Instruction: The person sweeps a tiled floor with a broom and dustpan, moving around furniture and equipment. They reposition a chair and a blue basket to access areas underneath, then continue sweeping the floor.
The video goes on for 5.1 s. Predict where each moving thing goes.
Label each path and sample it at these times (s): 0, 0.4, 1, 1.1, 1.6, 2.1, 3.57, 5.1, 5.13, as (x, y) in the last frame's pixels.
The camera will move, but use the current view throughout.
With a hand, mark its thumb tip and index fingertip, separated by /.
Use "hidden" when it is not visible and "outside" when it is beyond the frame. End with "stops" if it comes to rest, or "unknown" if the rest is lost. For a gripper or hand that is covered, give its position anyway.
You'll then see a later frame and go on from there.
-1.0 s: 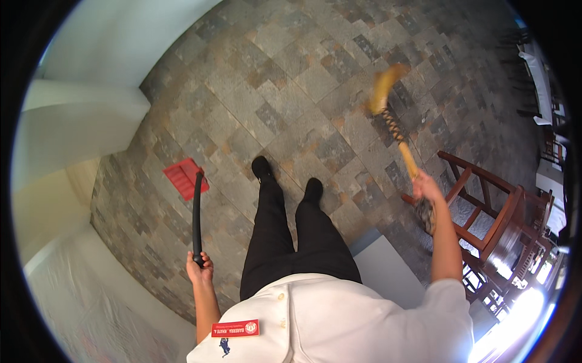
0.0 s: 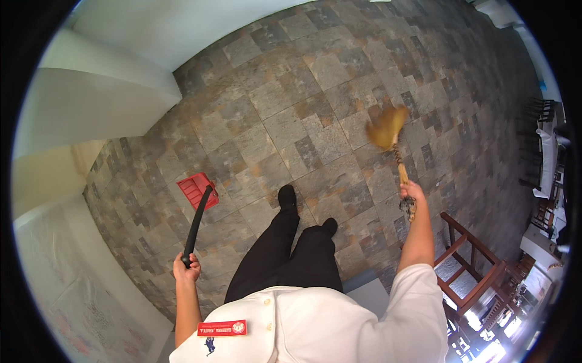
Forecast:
straw broom with yellow handle: (397, 151) (316, 146) (274, 92) (311, 75) (396, 52) (195, 46) (417, 61) (465, 53) (467, 51)
red dustpan with long black handle: (203, 197) (193, 188) (187, 119) (194, 111) (206, 88) (203, 103) (258, 18) outside outside
left hand: (181, 252)/(189, 253) (174, 240)/(183, 243) (155, 183)/(165, 183) (158, 167)/(167, 168) (158, 142)/(167, 147) (153, 150)/(157, 159) (178, 18)/(178, 26) outside outside
right hand: (399, 185)/(400, 183) (359, 225)/(357, 208) (312, 120)/(311, 121) (354, 107)/(351, 109) (397, 89)/(396, 87) (233, 59)/(235, 61) (445, 101)/(442, 103) (463, 63)/(462, 64) (465, 63)/(464, 63)

